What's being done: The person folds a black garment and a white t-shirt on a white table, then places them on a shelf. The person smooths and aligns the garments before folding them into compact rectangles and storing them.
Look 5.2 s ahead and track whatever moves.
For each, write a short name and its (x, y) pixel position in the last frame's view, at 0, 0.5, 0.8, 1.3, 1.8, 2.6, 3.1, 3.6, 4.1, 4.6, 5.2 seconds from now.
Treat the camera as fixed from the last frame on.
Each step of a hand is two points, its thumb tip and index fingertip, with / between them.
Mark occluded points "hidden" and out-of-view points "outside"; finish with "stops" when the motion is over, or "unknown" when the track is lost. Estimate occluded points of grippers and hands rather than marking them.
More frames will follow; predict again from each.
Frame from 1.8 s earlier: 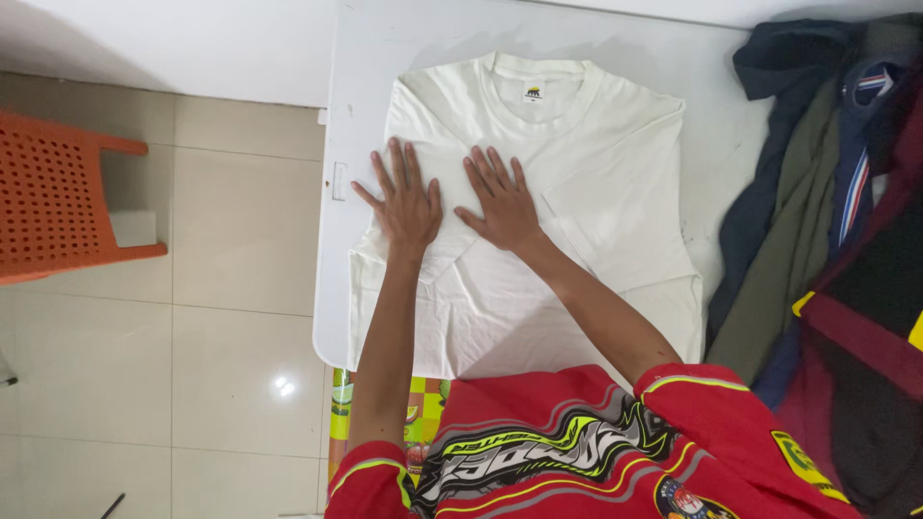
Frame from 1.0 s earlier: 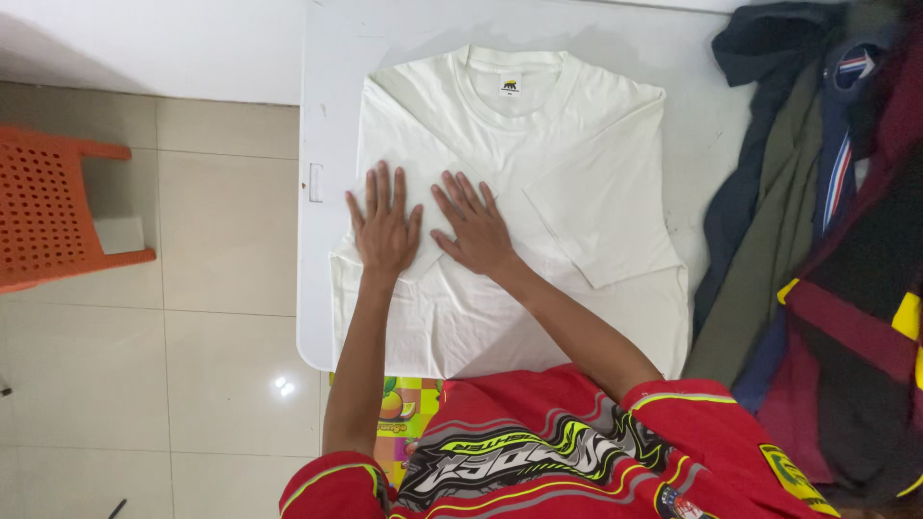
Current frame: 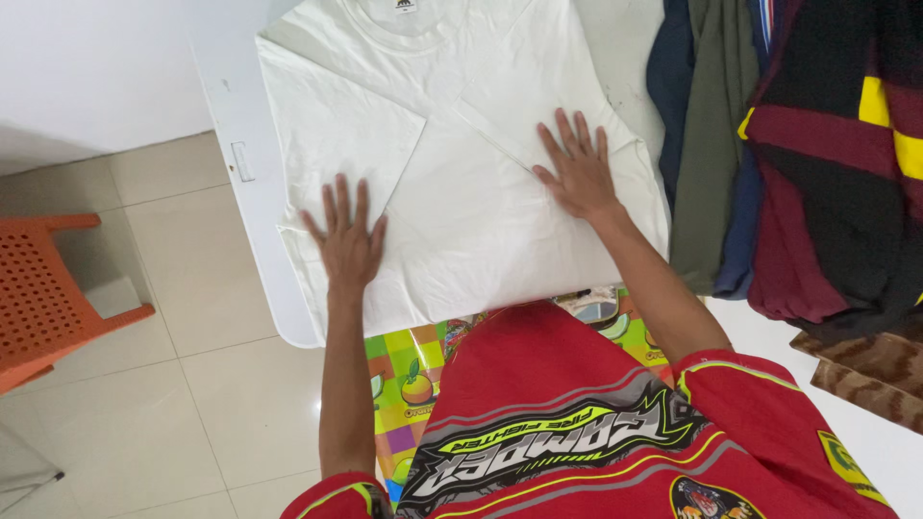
white t-shirt: (461, 151) (461, 151) (461, 151) (461, 151) (459, 160) (470, 192) (468, 176) (463, 172) (455, 169) (455, 181) (453, 153)
left hand: (385, 216)/(361, 180) (415, 271)/(388, 238) (357, 296)/(321, 271) (369, 338)/(298, 316) (352, 347)/(318, 339) (297, 346)/(292, 343) (266, 204)/(260, 211) (395, 240)/(364, 211) (348, 254)/(289, 240) (332, 315)/(285, 318) (246, 208)/(230, 186)
right hand: (533, 169)/(542, 126) (521, 249)/(529, 203) (596, 241)/(608, 198) (589, 297)/(598, 233) (643, 282)/(681, 268) (680, 267)/(698, 230) (665, 141)/(677, 119) (546, 208)/(557, 159) (642, 192)/(680, 156) (643, 264)/(681, 217) (685, 107)/(683, 96)

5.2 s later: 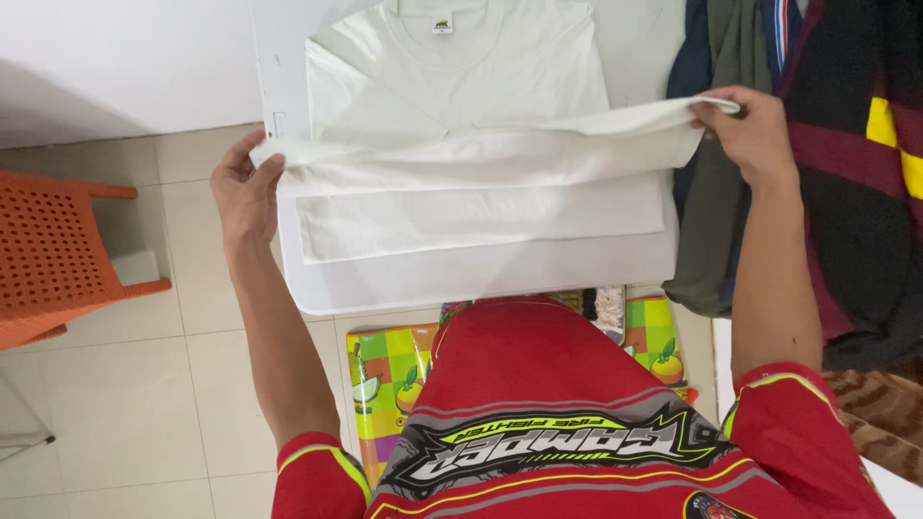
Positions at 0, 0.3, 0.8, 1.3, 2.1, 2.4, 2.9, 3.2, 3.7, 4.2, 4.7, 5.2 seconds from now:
white t-shirt: (473, 141) (476, 129) (470, 113) (463, 88) (481, 188) (482, 184) (484, 180) (479, 169) (479, 162) stops
left hand: (276, 155)/(265, 134) (274, 78)/(278, 87) (249, 16)/(259, 29) outside (398, 224)/(363, 205) (295, 119)/(282, 123) (278, 110)/(273, 113) (261, 87)/(259, 90) (324, 107)/(293, 82) (377, 243)/(343, 216) (465, 244)/(443, 209) (336, 276)/(303, 256)
right hand: (695, 110)/(694, 100) (657, 83)/(668, 63) outside outside (562, 202)/(578, 160) (646, 66)/(670, 58) (662, 58)/(662, 60) (672, 48)/(673, 49) (632, 56)/(660, 17) (539, 219)/(555, 176) (513, 241)/(529, 198) (601, 220)/(633, 182)

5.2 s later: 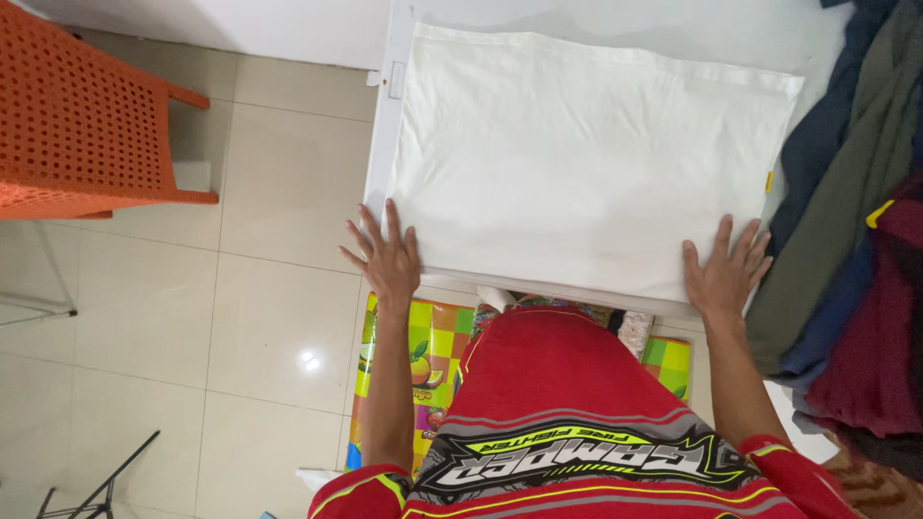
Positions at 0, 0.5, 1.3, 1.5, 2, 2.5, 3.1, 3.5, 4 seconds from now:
white t-shirt: (584, 166) (584, 166) (584, 166) (584, 166) (584, 166) (584, 166) (579, 139) stops
left hand: (411, 232)/(386, 204) (440, 226)/(405, 198) (478, 207)/(445, 177) (475, 210)/(440, 179) (555, 185)/(542, 140) (565, 98)/(551, 52) (526, 104)/(513, 64) (515, 105)/(496, 64) (488, 180)/(453, 157)
right hand: (685, 247)/(729, 218) (429, 244)/(403, 203) (427, 174)/(404, 128) (428, 84)/(421, 36) (558, 174)/(576, 127) (649, 94)/(683, 52) (660, 157)/(697, 117) (655, 203)/(703, 168) (671, 136)/(756, 92)

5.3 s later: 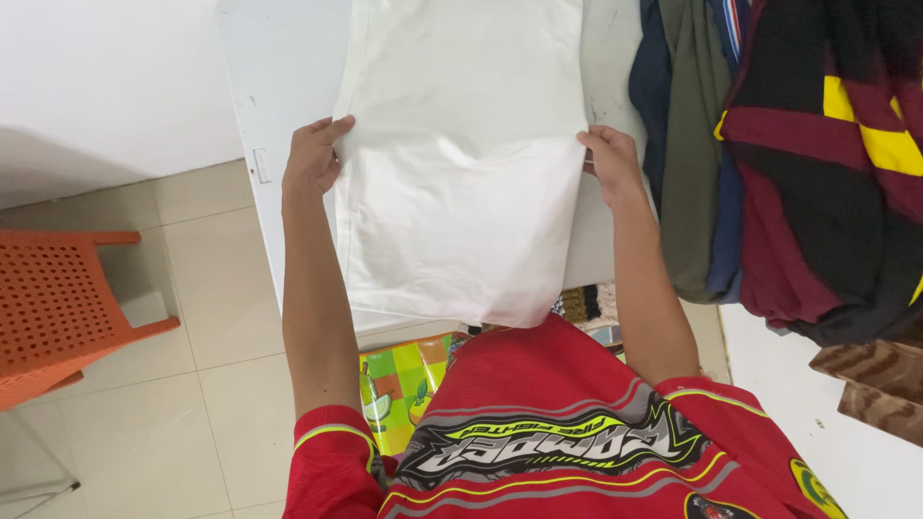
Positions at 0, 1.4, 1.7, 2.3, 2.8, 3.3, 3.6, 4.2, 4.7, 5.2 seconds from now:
white t-shirt: (461, 151) (456, 124) (455, 126) (455, 126) (467, 184) (473, 183) (470, 183) (474, 174) (450, 181) (454, 180)
left hand: (350, 117)/(346, 118) (364, 236)/(342, 219) (448, 169)/(425, 140) (390, 201)/(362, 175) (389, 189)/(368, 170) (387, 129)/(368, 108) (377, 118)/(365, 121) (379, 116)/(347, 96) (426, 205)/(400, 153) (373, 128)/(362, 109)
right hand: (581, 134)/(574, 133) (593, 176)/(599, 161) (476, 175)/(474, 141) (529, 176)/(547, 133) (578, 144)/(588, 123) (569, 117)/(578, 96) (570, 119)/(573, 109) (554, 100)/(568, 89) (550, 150)/(577, 122) (561, 158)/(565, 150)

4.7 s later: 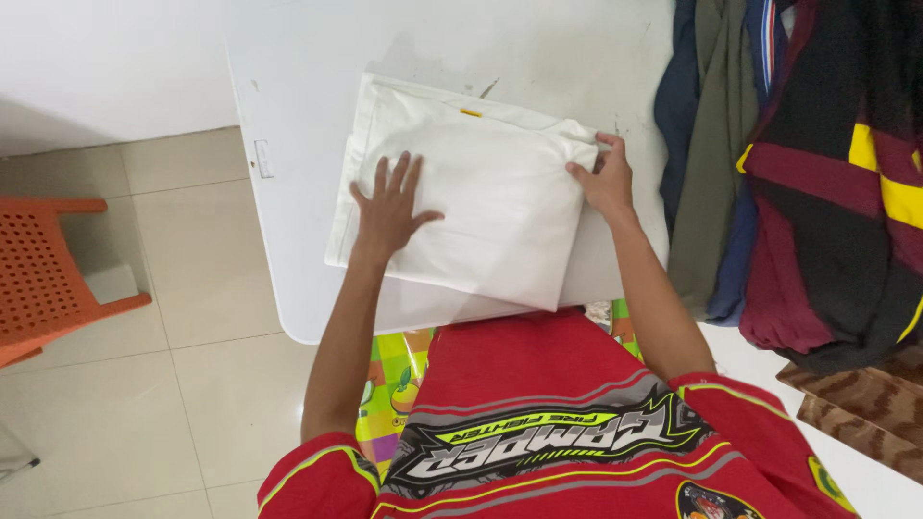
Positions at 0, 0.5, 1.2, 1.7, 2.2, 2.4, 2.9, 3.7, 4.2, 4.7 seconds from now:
left hand: (441, 217)/(416, 161) (390, 134)/(381, 112) (396, 75)/(382, 61) (406, 113)/(392, 77) (357, 223)/(317, 211) (342, 247)/(323, 235) (386, 241)/(375, 215) (477, 245)/(441, 209) (466, 252)/(397, 216) (463, 256)/(419, 219)
right hand: (570, 168)/(599, 141) (585, 182)/(589, 174) (595, 129)/(598, 131) (531, 141)/(547, 109) (505, 173)/(524, 125) (454, 235)/(455, 188) (426, 269)/(416, 224) (403, 203)/(384, 160) (381, 172)/(370, 119) (476, 218)/(468, 170)

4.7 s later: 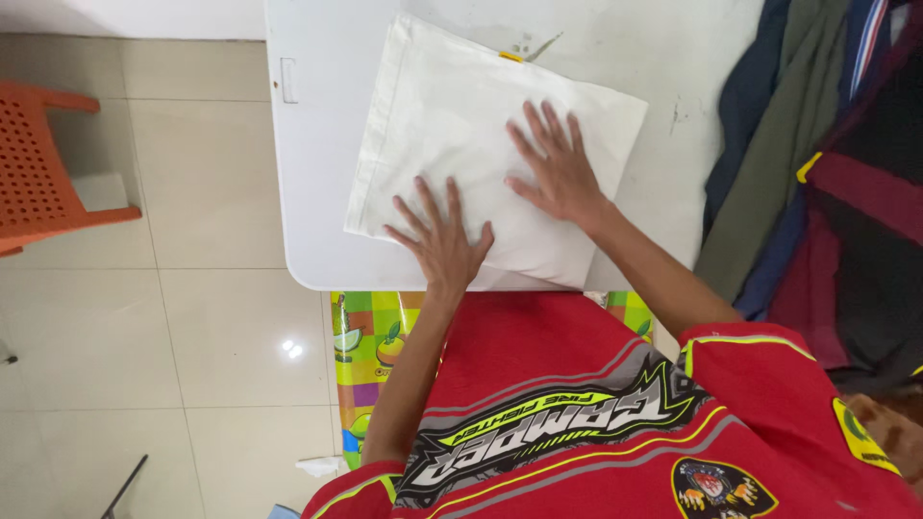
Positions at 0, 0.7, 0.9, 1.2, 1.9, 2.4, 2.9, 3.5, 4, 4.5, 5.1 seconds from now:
white t-shirt: (496, 151) (498, 147) (509, 145) (523, 133) (531, 163) (535, 178) (537, 189) (565, 231) (561, 170) (540, 126) (539, 125)
left hand: (490, 222)/(451, 176) (507, 219)/(490, 172) (502, 222)/(492, 165) (467, 160)/(506, 124) (456, 295)/(480, 277) (450, 303)/(462, 293) (451, 312)/(461, 304) (455, 315)/(467, 307) (464, 157)/(457, 137) (452, 78)/(439, 65) (453, 93)/(432, 81)
right hand: (511, 184)/(512, 130) (532, 263)/(538, 219) (542, 294)/(561, 245) (544, 309)/(550, 243) (590, 299)/(589, 272) (618, 305)/(614, 290) (623, 309)/(616, 293) (655, 310)/(659, 302) (686, 146)/(692, 126) (646, 74)/(653, 58) (632, 76)/(648, 58)

